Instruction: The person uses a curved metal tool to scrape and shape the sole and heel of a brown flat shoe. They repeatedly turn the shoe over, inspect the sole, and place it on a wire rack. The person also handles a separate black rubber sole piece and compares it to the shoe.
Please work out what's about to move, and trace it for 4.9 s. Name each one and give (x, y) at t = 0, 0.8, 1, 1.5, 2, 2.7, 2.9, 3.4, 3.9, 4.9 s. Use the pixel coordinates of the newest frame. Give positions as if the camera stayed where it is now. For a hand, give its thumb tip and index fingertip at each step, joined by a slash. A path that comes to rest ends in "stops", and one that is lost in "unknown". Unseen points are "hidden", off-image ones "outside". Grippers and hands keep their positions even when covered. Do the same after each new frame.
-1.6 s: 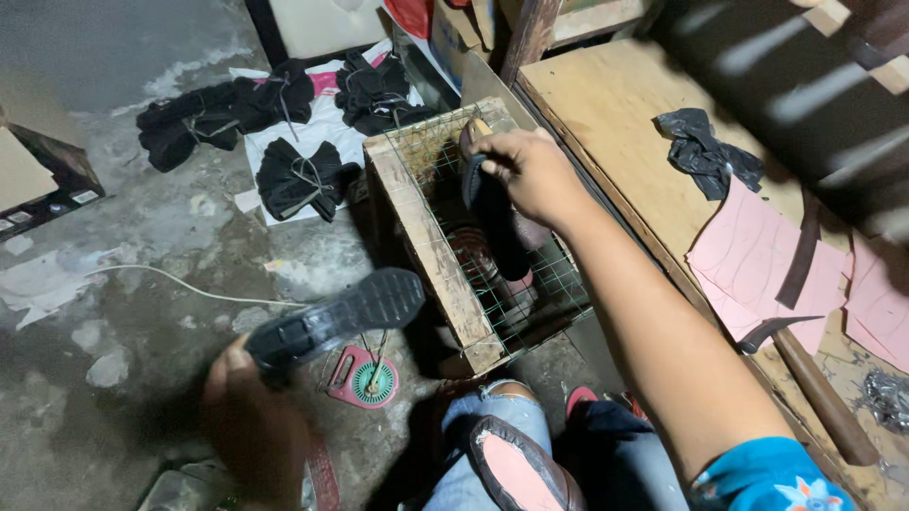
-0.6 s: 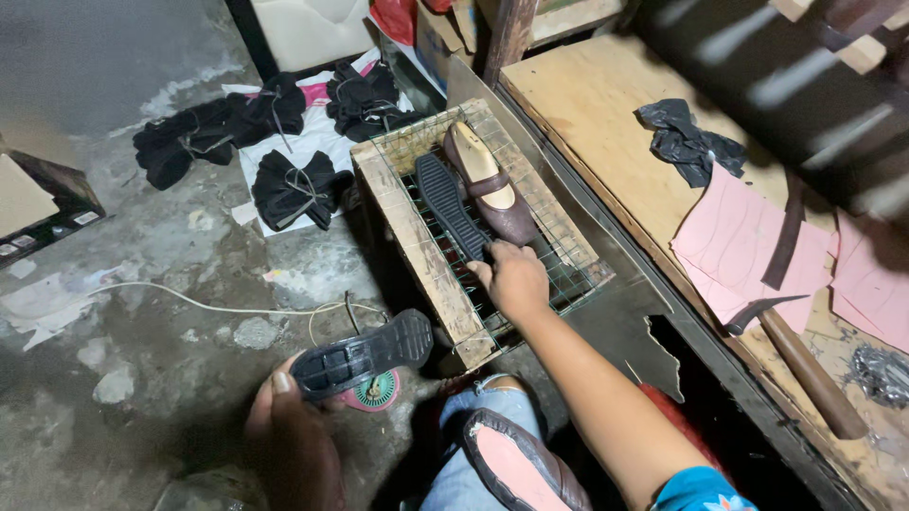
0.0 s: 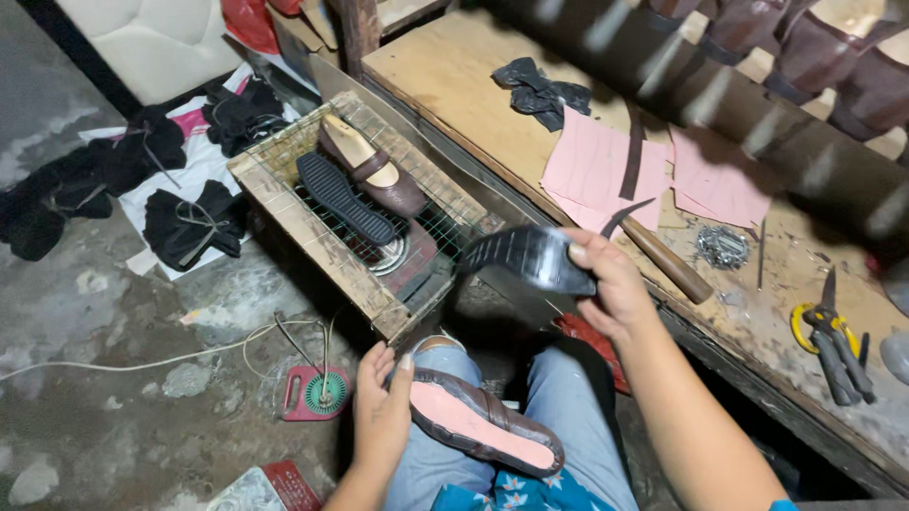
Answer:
black rubber sole: (528, 258) (610, 207) stops
brown strap shoe with pink underside: (480, 422) (515, 384) (517, 349) (536, 340) (502, 309) (496, 318) (506, 314) (496, 332) (470, 328) (472, 329)
left hand: (401, 360)/(384, 342) (471, 351)/(464, 329) (478, 322)/(452, 276) (476, 286)/(493, 260) (436, 260)/(484, 248) (443, 284)/(469, 265) (464, 282)/(492, 261) (483, 278)/(497, 255) (442, 284)/(473, 263) (465, 318)/(462, 264)
right hand: (575, 250)/(559, 236) (650, 281)/(646, 274) (597, 343)/(558, 344) (583, 344)/(551, 358) (568, 349)/(507, 357) (563, 399)/(533, 359) (567, 402)/(530, 357) (507, 407)/(497, 341) (477, 313)/(485, 253) (479, 306)/(484, 258)

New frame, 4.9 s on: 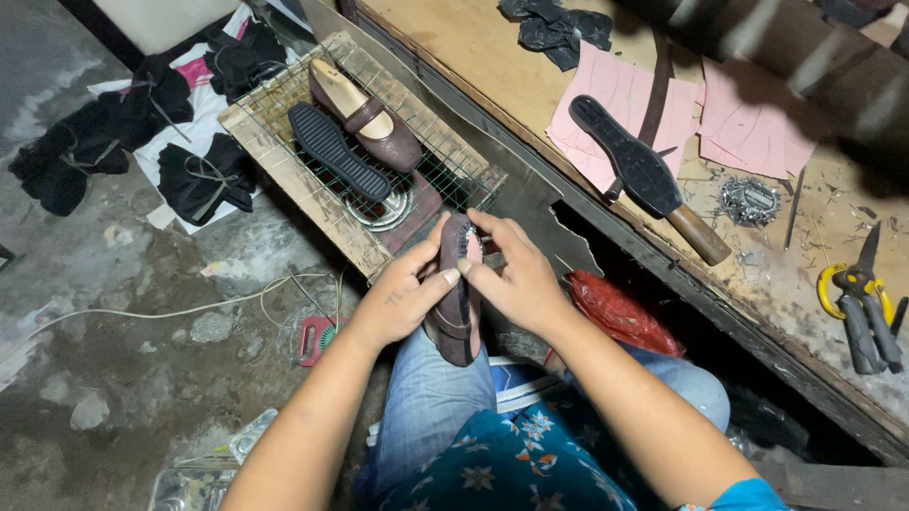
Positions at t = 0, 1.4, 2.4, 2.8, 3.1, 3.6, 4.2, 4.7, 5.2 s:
brown strap shoe with pink underside: (457, 290) (450, 297) (451, 304) (451, 308) (451, 310) (442, 312) (445, 312) (462, 300) (489, 294)
left hand: (453, 278)/(452, 220) (443, 287)/(451, 232) (441, 282)/(444, 250) (439, 295)/(457, 246) (438, 309)/(447, 260) (431, 288)/(451, 254) (443, 285)/(456, 260) (455, 292)/(466, 245) (497, 306)/(490, 256)
right hand: (467, 265)/(474, 214) (459, 275)/(466, 225) (453, 278)/(473, 238) (456, 279)/(475, 243) (452, 299)/(464, 256) (454, 296)/(467, 257) (464, 283)/(467, 266) (470, 283)/(484, 243) (516, 294)/(527, 257)

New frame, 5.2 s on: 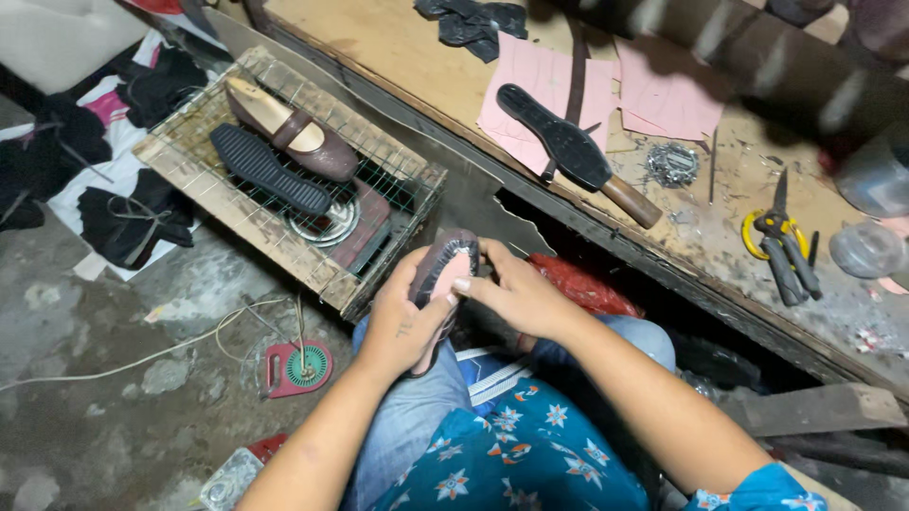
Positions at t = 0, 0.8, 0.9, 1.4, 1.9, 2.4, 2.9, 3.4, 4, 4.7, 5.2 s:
brown strap shoe with pink underside: (442, 288) (425, 294) (430, 294) (528, 321) (533, 331) (529, 331) (519, 330) (518, 329) (520, 329) (527, 329) (529, 331)
curved-head hammer with wooden handle: (612, 186) (617, 183) (625, 178) (705, 267) (626, 361) (595, 368) (620, 362) (605, 361) (610, 365) (606, 355) (605, 353)
left hand: (450, 298)/(436, 250) (437, 284)/(426, 248) (444, 282)/(434, 248) (536, 332)/(532, 304) (543, 341)/(543, 309) (542, 342)/(538, 313) (536, 333)/(535, 312) (539, 335)/(537, 313) (537, 331)/(538, 308) (540, 334)/(541, 296) (543, 335)/(550, 306)
right hand: (467, 283)/(475, 246) (614, 201)/(631, 181) (626, 199)/(646, 177) (671, 289)/(678, 271) (607, 372)/(597, 357) (579, 391)/(596, 372) (589, 378)/(603, 365) (581, 379)/(589, 365) (573, 378)/(578, 373) (579, 371)/(587, 379) (581, 374)/(599, 366)

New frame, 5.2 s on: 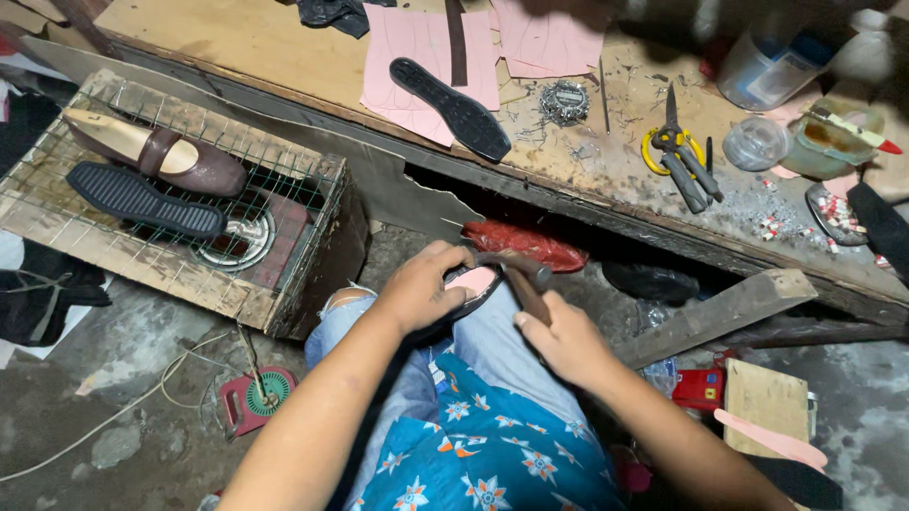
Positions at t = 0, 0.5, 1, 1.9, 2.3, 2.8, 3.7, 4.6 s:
brown strap shoe with pink underside: (454, 295) (457, 293) (456, 293) (313, 315) (296, 322) (259, 321) (252, 332) (256, 298)
curved-head hammer with wooden handle: (528, 297) (506, 308) (499, 300) (481, 308) (400, 276) (420, 190) (472, 107) (445, 43)
left hand: (469, 295)/(469, 264) (468, 294)/(463, 266) (468, 293)/(447, 250) (322, 296)/(313, 249) (323, 304)/(317, 266) (235, 294)/(212, 260) (199, 321)/(191, 285) (225, 272)/(216, 245)
right hand: (516, 323)/(534, 312) (514, 332)/(528, 316) (501, 327)/(512, 302) (453, 324)/(447, 298) (377, 273)/(378, 266) (410, 197)/(417, 167) (474, 111)/(473, 90) (436, 47)/(444, 36)

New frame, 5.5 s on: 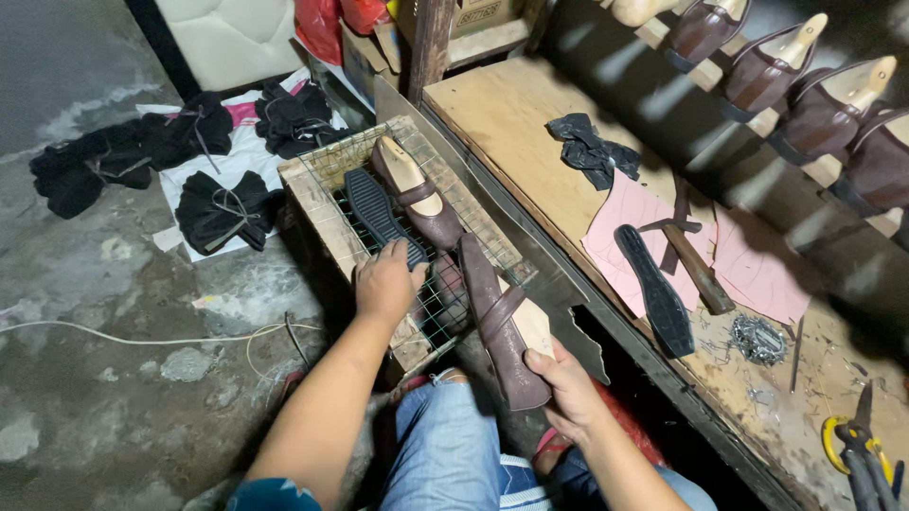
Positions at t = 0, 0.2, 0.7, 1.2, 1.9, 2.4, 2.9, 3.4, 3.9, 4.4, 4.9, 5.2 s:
black rubber sole: (379, 216) (370, 206) (318, 230) (334, 245) (350, 264) (355, 268) (357, 268) (356, 267) (276, 281) (353, 269) (415, 260) (411, 256)
brown strap shoe with pink underside: (504, 321) (478, 300) (412, 249) (532, 286) (563, 199) stops
brown strap shoe on wooden last: (416, 193) (416, 193) (416, 193) (416, 193) (416, 193) (416, 193) (412, 179) (500, 139) (501, 151) stops
left hand: (424, 268)/(406, 241) (386, 253)/(378, 229) (279, 274)/(275, 269) (332, 272)/(336, 262) (349, 277)/(363, 270) (343, 270)/(370, 270) (344, 270)/(372, 268) (344, 269)/(371, 266) (290, 291)/(289, 280) (371, 295)/(365, 284) (409, 278)/(396, 246) (389, 271)/(385, 247)
right hand: (530, 354)/(515, 326) (500, 333)/(491, 308) (428, 282)/(431, 246) (569, 311)/(538, 304) (589, 214)/(556, 231) (476, 269)/(488, 261) (423, 229)/(453, 186) (480, 185)/(525, 154) (460, 259)/(487, 215) (548, 371)/(559, 334) (473, 364)/(482, 296) (477, 348)/(489, 281)

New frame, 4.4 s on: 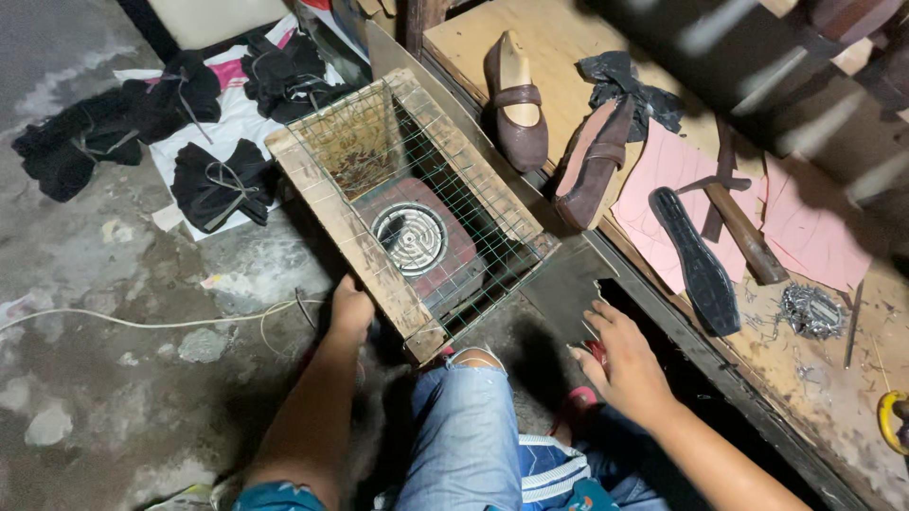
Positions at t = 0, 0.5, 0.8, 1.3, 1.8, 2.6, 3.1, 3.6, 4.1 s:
black rubber sole: (358, 250) (424, 234) (421, 231) (409, 231) (404, 234) (404, 235) (406, 235) (391, 256) (405, 241)
left hand: (380, 273)/(373, 260) (420, 253)/(403, 219) (397, 248)/(391, 220) (389, 263)/(364, 249) (397, 275)/(359, 249) (400, 265)/(369, 255) (400, 266)/(371, 253) (354, 247)/(374, 237) (356, 254)/(382, 240)
right hand: (576, 356)/(588, 315) (494, 350)/(501, 277) (497, 330)/(508, 257) (493, 332)/(514, 249) (483, 345)/(503, 265) (480, 343)/(501, 263) (481, 345)/(500, 265) stops

